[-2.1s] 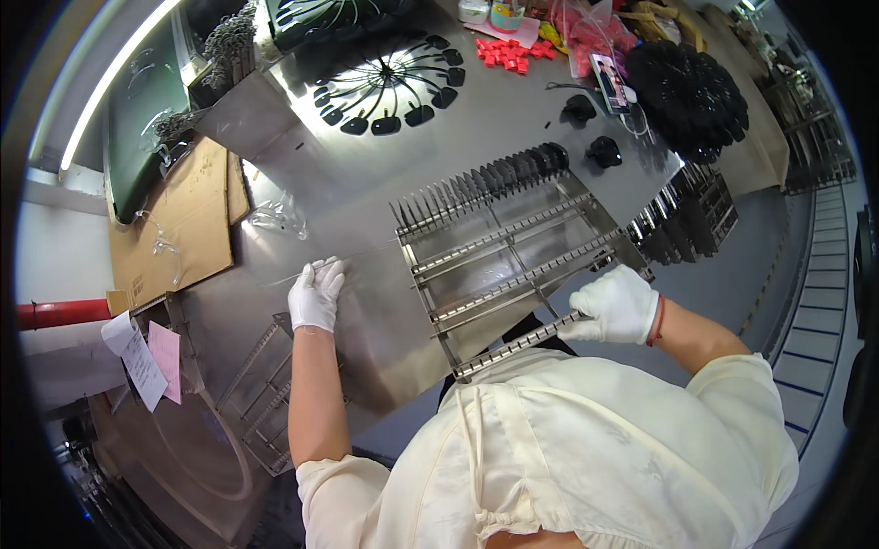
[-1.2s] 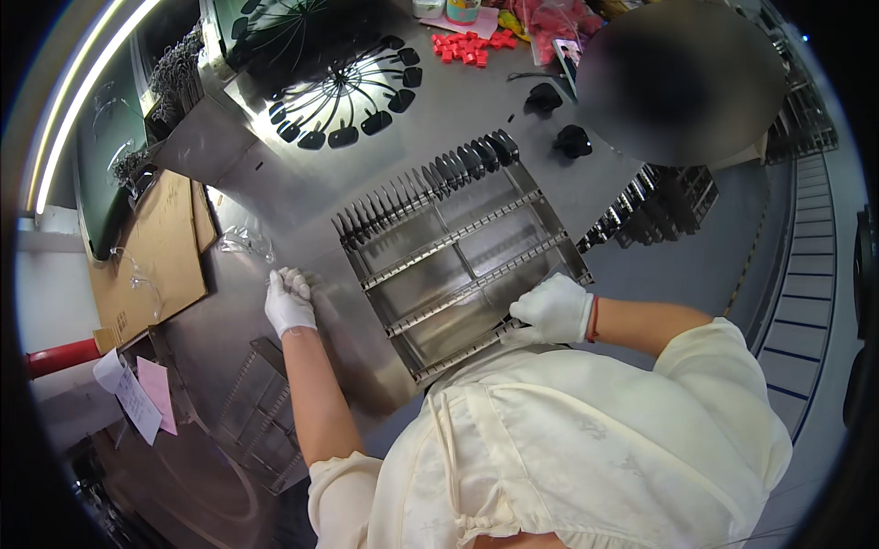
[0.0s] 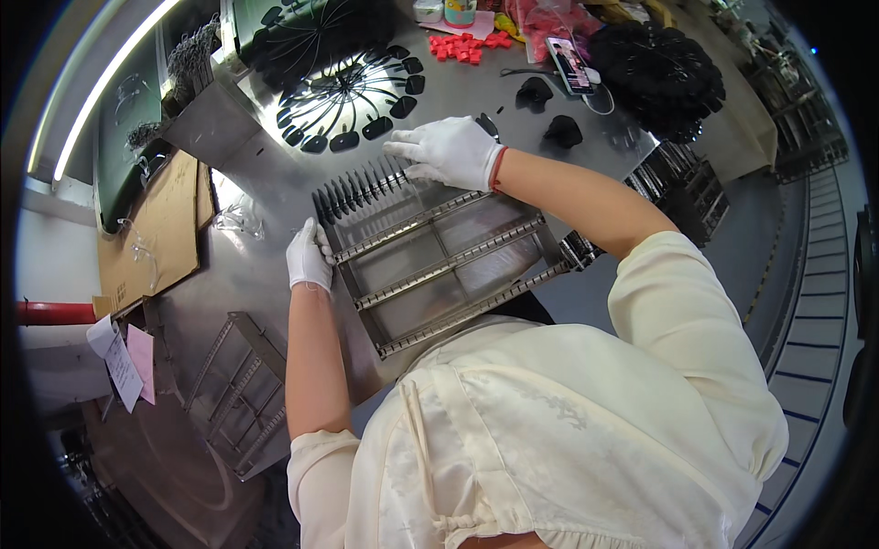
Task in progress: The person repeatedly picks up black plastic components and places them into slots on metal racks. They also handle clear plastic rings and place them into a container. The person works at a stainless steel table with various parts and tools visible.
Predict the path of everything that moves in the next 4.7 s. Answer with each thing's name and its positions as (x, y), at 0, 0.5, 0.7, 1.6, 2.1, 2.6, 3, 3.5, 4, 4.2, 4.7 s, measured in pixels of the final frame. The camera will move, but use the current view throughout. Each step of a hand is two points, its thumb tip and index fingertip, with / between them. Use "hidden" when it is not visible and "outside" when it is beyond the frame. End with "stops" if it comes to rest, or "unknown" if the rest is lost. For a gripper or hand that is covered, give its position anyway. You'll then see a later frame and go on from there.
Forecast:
stack of black lenses: (562, 132) (562, 132) (562, 132) (539, 137) (459, 272) (445, 286) (438, 278) (388, 199) (350, 241) (369, 230) (365, 232)
left hand: (301, 218)/(314, 228) (284, 225)/(292, 228) (300, 212)/(313, 220) (316, 221)/(305, 221) (484, 279)/(478, 252) (464, 301)/(485, 302) (458, 299)/(467, 274) (366, 275)/(379, 258) (338, 305)/(341, 292) (323, 326)/(330, 309) (316, 324)/(324, 311)
right hand: (416, 174)/(394, 145) (451, 137)/(452, 120) (447, 128)/(441, 122) (541, 129)/(546, 130) (477, 297)/(446, 251) (447, 310)/(417, 294) (465, 292)/(411, 243) (407, 213)/(370, 178) (360, 263)/(338, 248) (379, 256)/(355, 241) (439, 228)/(412, 202)

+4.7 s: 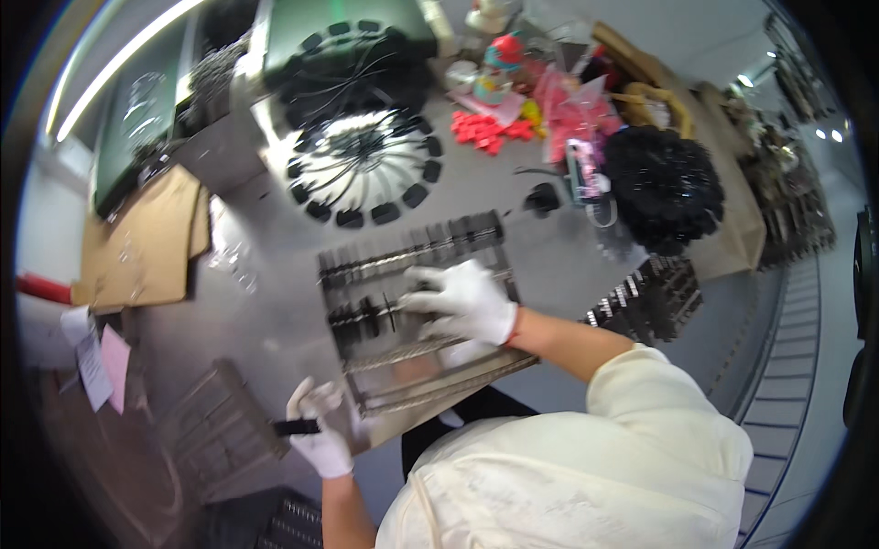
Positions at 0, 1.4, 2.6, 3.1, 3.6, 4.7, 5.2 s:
left hand: (302, 399)/(308, 383) (427, 334)/(433, 302) (442, 359)/(451, 347) (438, 358)/(446, 348) (423, 365)/(430, 354) (499, 307)/(502, 256) (491, 293)/(489, 264)
right hand: (427, 329)/(407, 303) (452, 319)/(432, 272) (463, 311)/(446, 300) (465, 313)/(456, 300) (481, 307)/(466, 299) (508, 288)/(499, 244) (527, 259)/(536, 215)

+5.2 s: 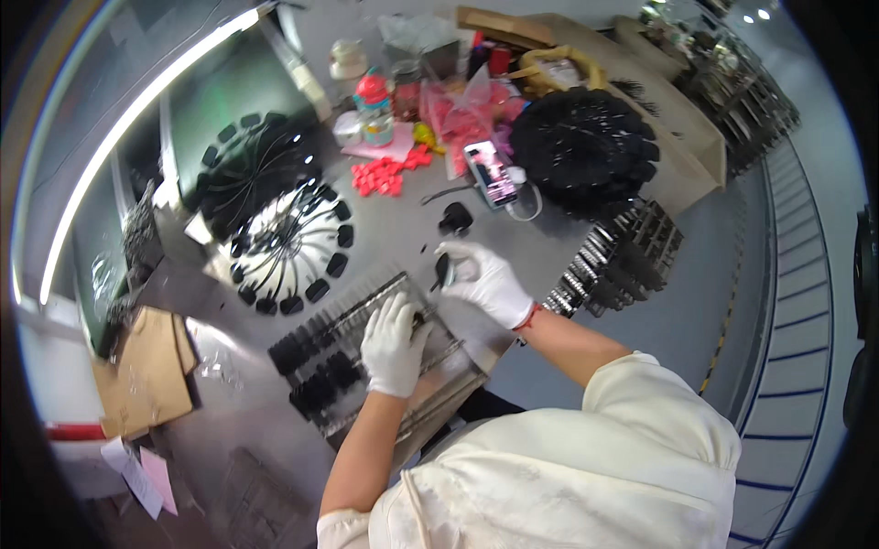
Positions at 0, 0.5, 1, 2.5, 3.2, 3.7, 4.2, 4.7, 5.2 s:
thin metal rod: hidden hidden hidden hidden (237, 426) (289, 392) (300, 389) (320, 369) hidden
left hand: (428, 330)/(415, 307) (432, 345)/(420, 298) (300, 421)/(265, 390) (72, 357)/(67, 356) (212, 426)/(222, 421) (222, 402)/(234, 399) (251, 395)/(266, 392) (262, 384)/(280, 381) (290, 371)/(310, 377)
right hand: (445, 292)/(444, 246) (431, 300)/(428, 252) (377, 381)/(355, 346) (399, 421)/(425, 397) (422, 427)/(451, 407) (437, 426)/(468, 407) (427, 418)/(460, 400) (419, 418)/(453, 400) (417, 421)/(444, 395)

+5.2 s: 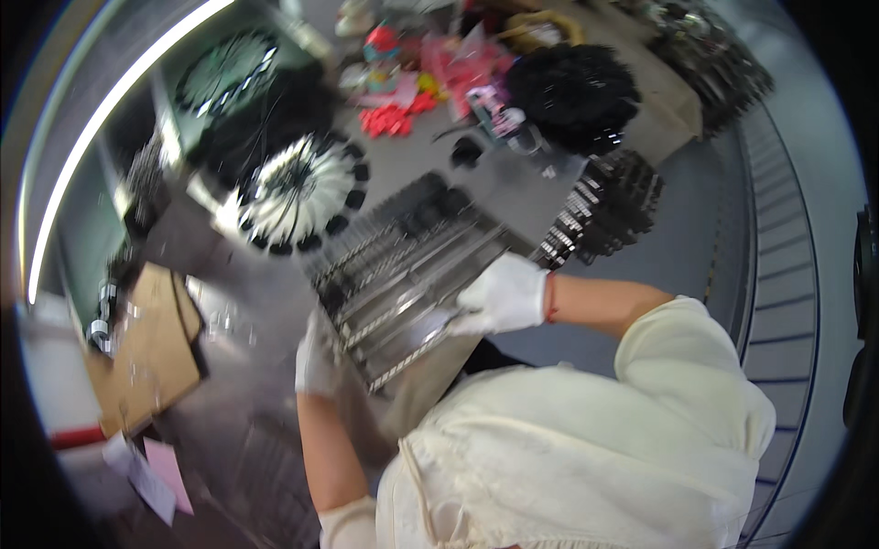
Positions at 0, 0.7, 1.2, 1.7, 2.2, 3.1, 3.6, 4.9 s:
slotted metal rack: (415, 281) (398, 281) (392, 270) stops
wheel-shaped sprue of black lenses: (302, 192) (302, 192) (302, 192) (302, 192) (302, 192) (302, 192) (302, 192) (337, 172)
wheel-shaped sprue of black lenses: (261, 130) (261, 130) (261, 130) (261, 130) (277, 159) (255, 113) (257, 173) (209, 358)
wheel-shaped sprue of black lenses: (227, 73) (227, 73) (227, 73) (227, 73) (227, 73) (257, 98) (261, 162) (214, 355)
left hand: (308, 315)/(329, 320) (295, 323)/(306, 316) (312, 346)/(293, 329) (314, 353)/(302, 340) (406, 298)/(377, 259) (369, 314)/(330, 281) (252, 228)/(233, 214) (190, 276)/(200, 251)
right hand: (458, 332)/(478, 307) (427, 344)/(454, 323) (402, 208)/(407, 209) (402, 206)/(402, 211) (298, 164)/(301, 167) (261, 120)/(263, 122) (303, 184)/(300, 153) (286, 185)/(282, 178)

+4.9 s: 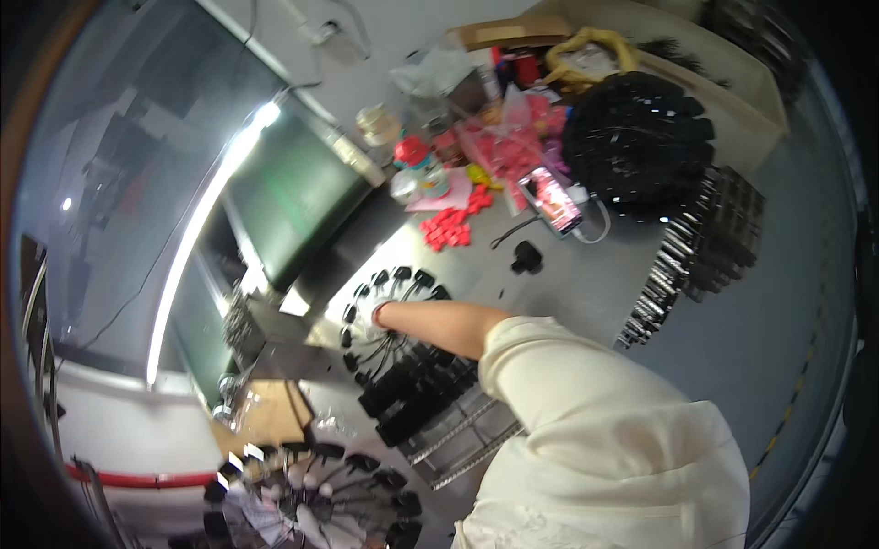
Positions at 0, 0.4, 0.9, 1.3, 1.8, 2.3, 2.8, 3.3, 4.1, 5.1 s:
wheel-shaped sprue of black lenses: (396, 327) (308, 313) (331, 476) (338, 476) (330, 469) (355, 500) (352, 512) (320, 505) (362, 506) (358, 514)
wheel-shaped sprue of black lenses: (313, 505) (320, 525) (332, 482) (337, 494) (330, 484) (357, 514) (355, 523) (320, 512) (349, 525) (351, 539)
wheel-shaped sprue of black lenses: (313, 508) (318, 526) (334, 495) (335, 519) (331, 507) (361, 533) (359, 541) (319, 521) (336, 542) outside
left hand: (291, 468)/(293, 455) (306, 485)/(298, 469) (357, 498)/(334, 465) (372, 506)/(335, 457) (343, 473)/(313, 443) (390, 546)/(355, 497) (359, 525)/(349, 481) (377, 523)/(359, 484) (381, 539)/(360, 482) (385, 528)/(372, 487)
right hand: (362, 339)/(359, 330) (305, 331)/(309, 324) (326, 452)/(332, 461) (342, 447)/(351, 466) (337, 456)/(345, 468) (377, 431)/(360, 420) (367, 423)/(337, 429) (491, 362)/(481, 355) (385, 363)/(351, 358) (337, 442)/(318, 435)

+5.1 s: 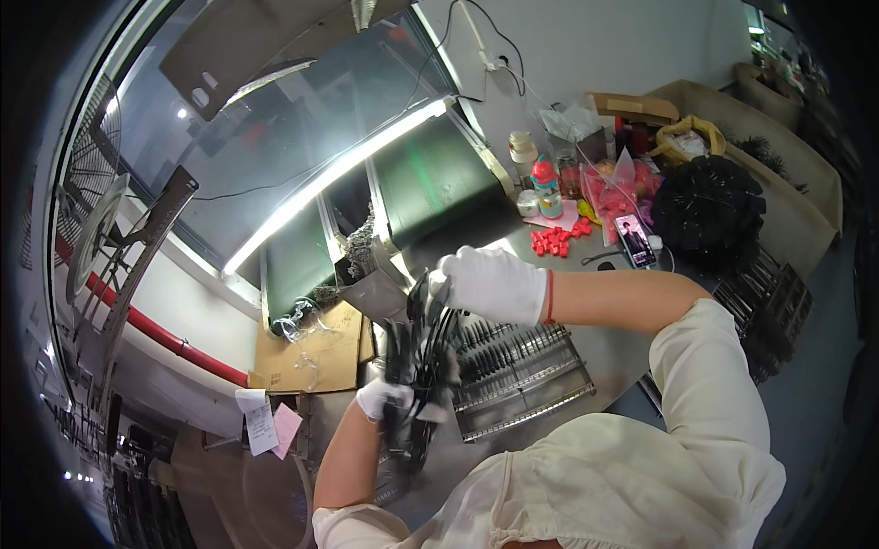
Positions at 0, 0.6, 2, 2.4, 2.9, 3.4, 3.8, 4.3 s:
wheel-shaped sprue of black lenses: (416, 384) (410, 393) (406, 330) (443, 330) (421, 327) (416, 315) (419, 314) (445, 307)
wheel-shaped sprue of black lenses: (416, 384) (410, 393) (406, 330) (443, 330) (421, 327) (416, 315) (419, 314) (445, 307)
wheel-shaped sprue of black lenses: (416, 384) (410, 393) (406, 330) (443, 330) (421, 327) (416, 315) (419, 314) (445, 307)
small stack of black lenses: hidden (416, 338) (614, 306) (631, 323) stops
left hand: (443, 399)/(452, 361) (430, 404)/(454, 369) (407, 355)/(399, 290) (458, 335)/(443, 279) (417, 329)/(416, 293) (426, 312)/(420, 283) (448, 315)/(433, 286) (475, 317)/(449, 272)
right hand: (455, 301)/(444, 287) (444, 326)/(424, 312) (596, 330)/(599, 304) (481, 311)/(477, 292) (475, 341)/(465, 322) (480, 343)/(473, 334) (492, 361)/(478, 345) (492, 368)/(483, 356)

